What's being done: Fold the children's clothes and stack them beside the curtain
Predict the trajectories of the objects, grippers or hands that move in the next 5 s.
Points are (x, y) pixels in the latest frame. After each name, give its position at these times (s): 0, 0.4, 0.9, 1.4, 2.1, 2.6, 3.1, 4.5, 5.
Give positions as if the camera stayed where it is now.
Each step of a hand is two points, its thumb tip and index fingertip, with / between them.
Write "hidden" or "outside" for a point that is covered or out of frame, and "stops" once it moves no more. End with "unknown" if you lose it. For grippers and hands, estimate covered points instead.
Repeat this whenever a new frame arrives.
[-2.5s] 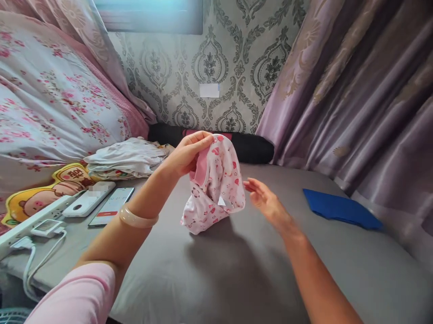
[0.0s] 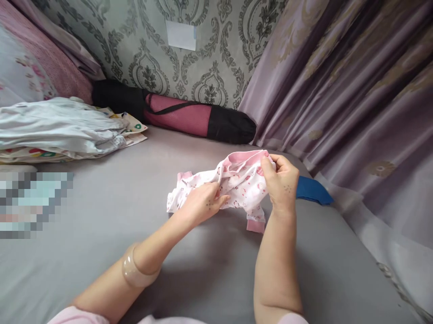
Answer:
pink patterned long-sleeve child's shirt: (230, 187) (234, 187) (234, 186) (226, 182) (213, 198) (212, 197) (212, 199) (219, 197) (214, 172)
left hand: (227, 197)/(216, 202) (213, 180)/(207, 182) (199, 175)/(203, 168) (175, 160)/(179, 155) (192, 176)/(190, 180) (188, 163)/(190, 170) (203, 170)/(202, 174) (202, 109)/(194, 113) (213, 121)/(194, 129)
right hand: (263, 155)/(261, 161) (268, 158)/(265, 162) (270, 158)/(268, 161) (277, 162)/(275, 161) (251, 167)/(250, 165) (244, 170)/(243, 170) (245, 173)/(241, 171) (288, 138)/(268, 139) (261, 135)/(253, 145)

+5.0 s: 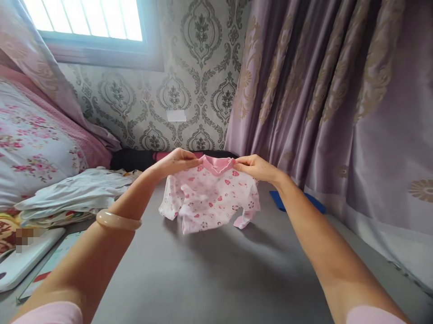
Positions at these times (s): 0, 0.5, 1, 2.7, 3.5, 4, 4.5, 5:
pink patterned long-sleeve child's shirt: (211, 195) (214, 196) (210, 194) (203, 254) (205, 250) (206, 241) (206, 239) (206, 233)
left hand: (204, 164)/(194, 171) (187, 162)/(186, 163) (194, 153)/(191, 155) unknown
right hand: (233, 166)/(233, 173) (243, 170)/(240, 170) (244, 166)/(241, 167) (255, 172)/(251, 171) (226, 198)/(226, 199) (223, 193)/(221, 191) (219, 191)/(217, 191) (245, 196)/(245, 200)

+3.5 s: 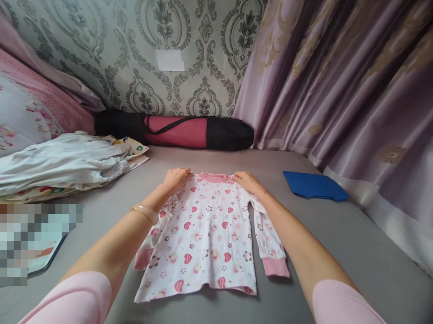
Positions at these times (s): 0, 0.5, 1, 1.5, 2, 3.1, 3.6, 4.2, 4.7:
pink patterned long-sleeve child's shirt: (206, 232) (207, 222) (207, 218) (208, 214) (212, 211) (205, 209) (202, 211) (201, 214) (199, 214)
left hand: (193, 174)/(188, 177) (200, 170)/(199, 171) (201, 166)/(199, 168) (207, 167)/(204, 165) (233, 181)/(235, 178) (243, 189)/(243, 184) (243, 196)/(248, 193) (246, 194)/(249, 195) (246, 197)/(253, 195)
right hand: (233, 178)/(232, 179) (229, 172)/(226, 169) (224, 169)/(222, 168) (256, 179)/(255, 183) (263, 218)/(265, 216) (290, 190)/(283, 188) (270, 190)/(266, 185) (242, 175)/(242, 177) (246, 172)/(246, 177)

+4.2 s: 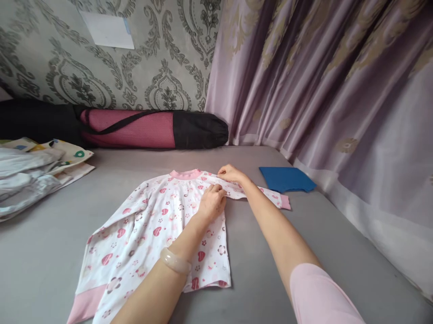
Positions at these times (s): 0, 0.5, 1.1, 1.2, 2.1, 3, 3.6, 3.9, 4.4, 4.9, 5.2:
pink patterned long-sleeve child's shirt: (173, 229) (170, 230) (170, 229) (171, 229) (169, 228) (169, 228) (167, 226) (168, 224) (170, 220) (183, 219) (179, 225)
left hand: (222, 197)/(227, 198) (223, 200)/(230, 197) (220, 205)/(237, 200) (219, 204)/(237, 200) (219, 205)/(238, 200) (220, 206)/(238, 200) (221, 206)/(240, 201) (221, 206)/(240, 202) (217, 196)/(225, 193) (210, 223)/(220, 211) (117, 242)/(121, 232)
right hand: (218, 176)/(218, 177) (221, 172)/(223, 177) (238, 177)/(236, 179) (238, 176)/(235, 178) (244, 172)/(246, 181) (273, 182)/(271, 183) (225, 182)/(219, 178) (226, 180)/(220, 177) (223, 186)/(220, 178) (223, 185)/(220, 177) (225, 183)/(223, 174)

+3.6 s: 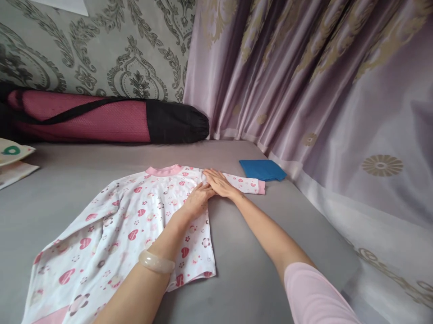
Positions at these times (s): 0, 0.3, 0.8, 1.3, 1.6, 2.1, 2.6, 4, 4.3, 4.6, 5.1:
pink patterned long-sleeve child's shirt: (145, 227) (147, 224) (149, 220) (164, 217) (160, 224) (154, 235) (159, 228) (164, 223) (162, 226) (165, 225) (165, 223)
left hand: (204, 200)/(223, 193) (204, 200)/(223, 194) (199, 190)/(208, 186) (194, 217)/(204, 205) (82, 253)/(87, 241) (34, 267)/(21, 274) outside outside (92, 205)/(68, 199) (95, 206)/(60, 199) outside
right hand: (207, 176)/(202, 172) (208, 173)/(203, 172) (206, 180)/(203, 172) (205, 179)/(202, 171) (208, 177)/(205, 168) (188, 203)/(178, 196) (192, 201)/(182, 202) (111, 188)/(117, 180) (106, 175)/(108, 179) (110, 173)/(113, 175) (51, 195)/(52, 198)

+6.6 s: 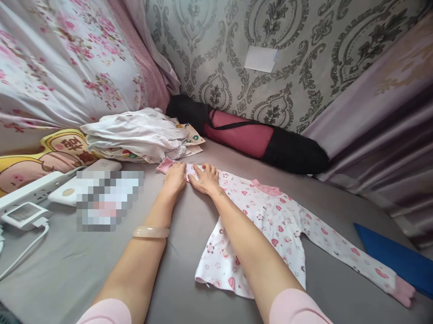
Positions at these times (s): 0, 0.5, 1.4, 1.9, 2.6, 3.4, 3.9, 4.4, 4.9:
pink patterned long-sleeve child's shirt: (256, 234) (252, 233) (247, 230) (243, 225) (260, 242) (262, 241) (264, 243) (264, 242) (256, 234)
left hand: (186, 170)/(188, 167) (191, 173)/(188, 169) (203, 179)/(202, 173) (201, 181)/(199, 177) outside outside outside outside outside
right hand: (189, 175)/(193, 165) (197, 170)/(197, 165) (258, 189)/(255, 182) (313, 257)/(310, 259) (312, 248)/(302, 240) (311, 235)/(296, 227) (313, 236)/(298, 226) (316, 234)/(300, 224) (322, 238)/(308, 224)

